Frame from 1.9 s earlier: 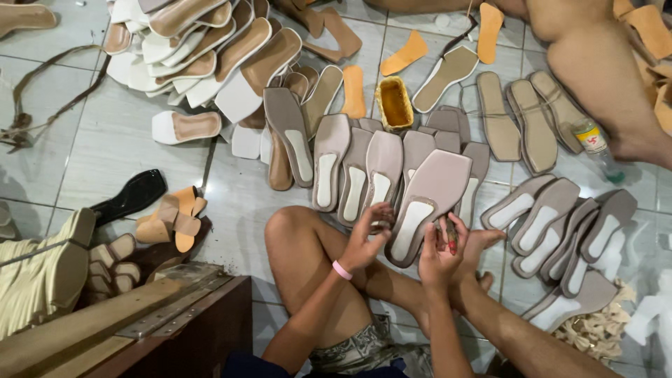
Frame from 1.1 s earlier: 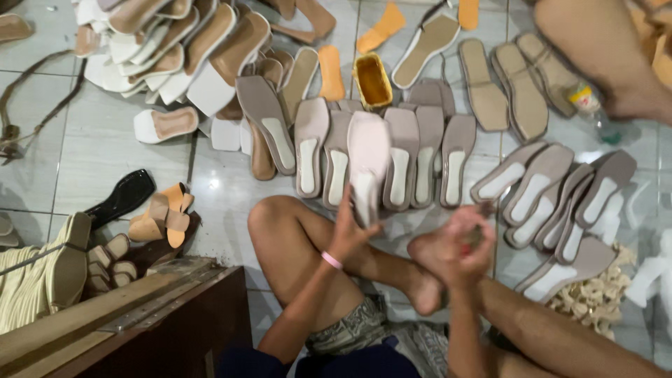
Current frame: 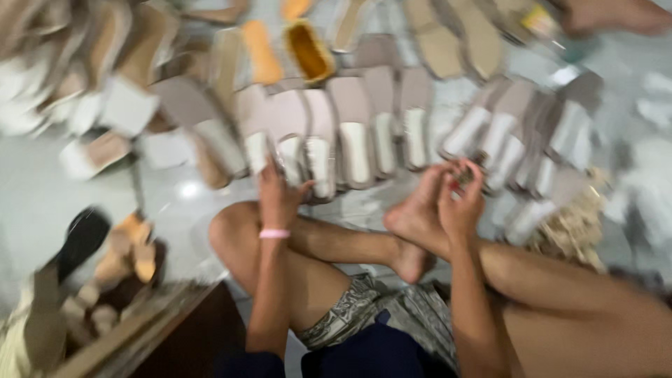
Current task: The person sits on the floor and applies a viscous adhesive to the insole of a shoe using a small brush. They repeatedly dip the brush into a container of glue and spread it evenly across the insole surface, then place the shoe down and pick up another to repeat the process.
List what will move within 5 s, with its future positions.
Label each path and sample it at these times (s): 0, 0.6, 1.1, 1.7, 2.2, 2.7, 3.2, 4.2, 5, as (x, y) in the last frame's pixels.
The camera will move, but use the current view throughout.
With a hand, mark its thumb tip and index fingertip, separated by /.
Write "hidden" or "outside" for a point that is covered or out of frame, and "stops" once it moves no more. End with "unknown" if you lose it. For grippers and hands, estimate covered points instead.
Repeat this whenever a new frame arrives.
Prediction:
red-tipped glue brush: (462, 178) (509, 139) (513, 140) (489, 115) (482, 116) (481, 123) (484, 116) (435, 194) (473, 169)
taupe insole with white pad: (289, 136) (276, 148) stops
taupe insole with white pad: (472, 118) (472, 118) (472, 118) (472, 118) (478, 112) (470, 113) (481, 110) (405, 138) (262, 100)
left hand: (314, 183)/(266, 154) (292, 176)/(280, 158) (301, 170)/(289, 154) (303, 175)/(296, 163) (303, 169)/(299, 156) (310, 171)/(305, 160) (315, 174)/(311, 161) (371, 181)/(373, 154) (280, 118)/(269, 102)
right hand: (447, 175)/(467, 162) (473, 139)/(527, 121) (470, 145)/(526, 123) (438, 133)/(493, 101) (451, 127)/(501, 102) (446, 125)/(488, 105) (441, 125)/(498, 98) (404, 189)/(448, 172) (435, 170)/(473, 160)

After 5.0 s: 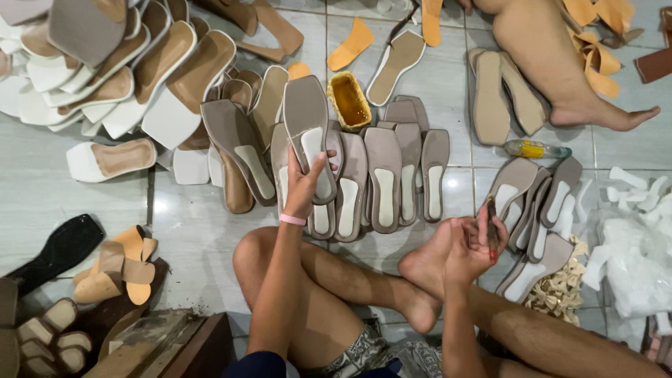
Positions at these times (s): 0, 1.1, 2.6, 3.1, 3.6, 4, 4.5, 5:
red-tipped glue brush: (491, 228) (504, 122) (592, 151) (564, 171) (617, 229) (604, 235) (579, 231) (502, 182)
taupe insole with white pad: (309, 136) (326, 129) (321, 132) (317, 132) (297, 133) (296, 134) (291, 133) (304, 135)
taupe insole with logo and tan underside: (489, 97) (496, 84) (540, 112) (489, 136) stops
left hand: (324, 155)/(313, 139) (331, 158)/(322, 141) (325, 155)/(319, 140) (323, 154)/(317, 140) (302, 151)/(308, 144) (304, 149)/(313, 142) (298, 148)/(299, 135) (303, 147)/(304, 135)
right hand: (455, 223)/(491, 219) (487, 128)/(519, 102) (574, 147)/(608, 134) (544, 164)/(580, 151) (606, 228)/(610, 220) (609, 243)/(604, 230) (573, 226)/(566, 220) (490, 178)/(493, 172)

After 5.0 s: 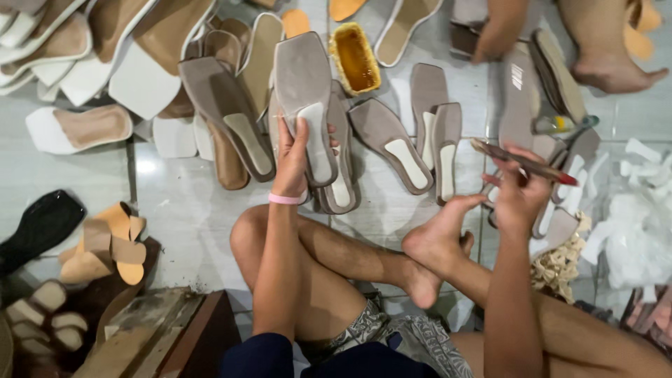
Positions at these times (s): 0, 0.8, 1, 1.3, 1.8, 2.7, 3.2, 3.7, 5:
red-tipped glue brush: (523, 163) (370, 46) (366, 46) (396, 36) (422, 24) (354, 135) (350, 127) (366, 102) (360, 137)
taupe insole with white pad: (306, 108) (298, 104) (299, 104) (300, 106) (301, 105) (305, 100) (313, 94) (325, 114) (305, 110)
left hand: (302, 118)/(304, 103) (267, 106)/(278, 86) (266, 107)/(279, 85) (266, 107)/(281, 85) (266, 107)/(281, 85) (277, 116)/(309, 97) (291, 115)/(305, 91) (290, 113)/(336, 117) (268, 117)/(314, 103)
right hand: (511, 158)/(514, 150) (358, 54)/(362, 50) (357, 55)/(360, 50) (386, 38)/(389, 33) (408, 27)/(411, 24) (340, 132)/(343, 125) (332, 125)/(337, 118) (352, 103)/(353, 96) (346, 135)/(348, 128)

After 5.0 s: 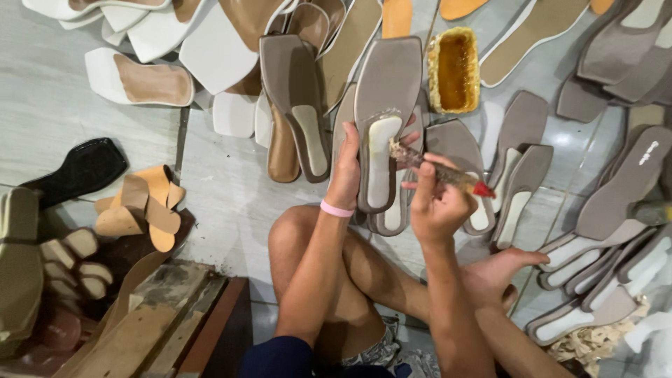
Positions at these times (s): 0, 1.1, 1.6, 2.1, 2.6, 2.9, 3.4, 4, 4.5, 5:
red-tipped glue brush: (441, 171) (412, 177) (409, 217) (449, 225) (430, 190) (424, 225) (407, 236) (460, 220) (444, 158) (533, 107)
taupe insole with white pad: (385, 123) (376, 119) (372, 121) (371, 117) (378, 117) (377, 116) (385, 121) (401, 126) (410, 130) (395, 127)
left hand: (344, 122)/(397, 115) (353, 124)/(381, 107) (339, 122)/(373, 104) (329, 117)/(385, 101) (334, 121)/(389, 105) (337, 116)/(392, 103) (347, 117)/(400, 110) (360, 119)/(417, 125) (379, 132)/(405, 125) (356, 123)/(404, 125)
right hand: (426, 165)/(428, 156) (397, 168)/(399, 163) (395, 210)/(398, 205) (432, 218)/(434, 207) (411, 182)/(418, 174) (407, 219)/(412, 213) (392, 230)/(401, 218) (439, 209)/(444, 200) (419, 152)/(426, 144) (516, 101)/(514, 91)

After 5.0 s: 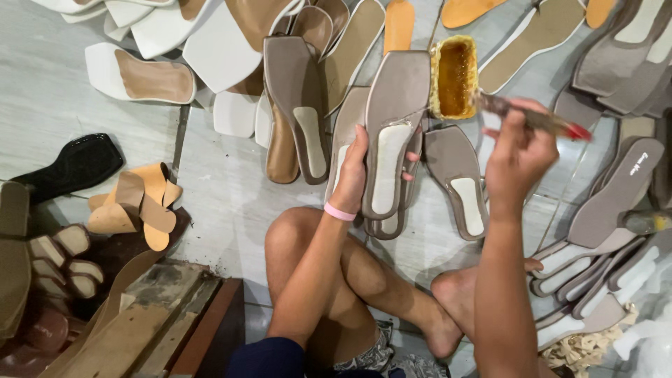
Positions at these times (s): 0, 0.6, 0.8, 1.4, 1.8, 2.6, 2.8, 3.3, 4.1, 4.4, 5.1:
red-tipped glue brush: (530, 116) (479, 84) (514, 83) (547, 92) (455, 162) (447, 172) (439, 160) (408, 243) (420, 236) (422, 212) (422, 221)
taupe insole with white pad: (395, 131) (385, 127) (386, 128) (391, 128) (400, 132) (405, 135) (410, 135) (398, 133) (403, 135) (411, 138) (409, 133)
left hand: (357, 126)/(404, 130) (349, 119)/(399, 120) (348, 119)/(398, 121) (350, 121)/(401, 122) (360, 125)/(406, 131) (370, 125)/(410, 132) (373, 129)/(410, 138) (361, 122)/(404, 127) (365, 122)/(409, 126) (375, 127)/(415, 135) (371, 127)/(417, 131)
right hand: (514, 109)/(513, 100) (461, 86)/(467, 81) (499, 79)/(505, 76) (530, 87)/(531, 83) (434, 159)/(438, 145) (425, 170)/(425, 160) (423, 157)/(424, 147) (404, 234)/(398, 225) (418, 231)/(405, 221) (405, 211)/(407, 199) (410, 219)/(410, 208)

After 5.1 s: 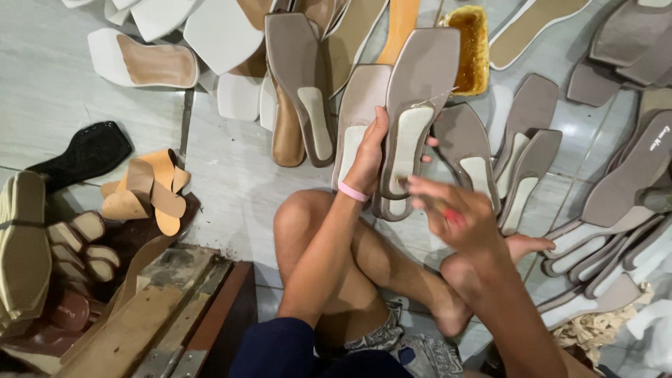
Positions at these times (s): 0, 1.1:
red-tipped glue brush: (430, 201) (473, 124)
right hand: (418, 199)/(418, 187) (456, 122)/(459, 110)

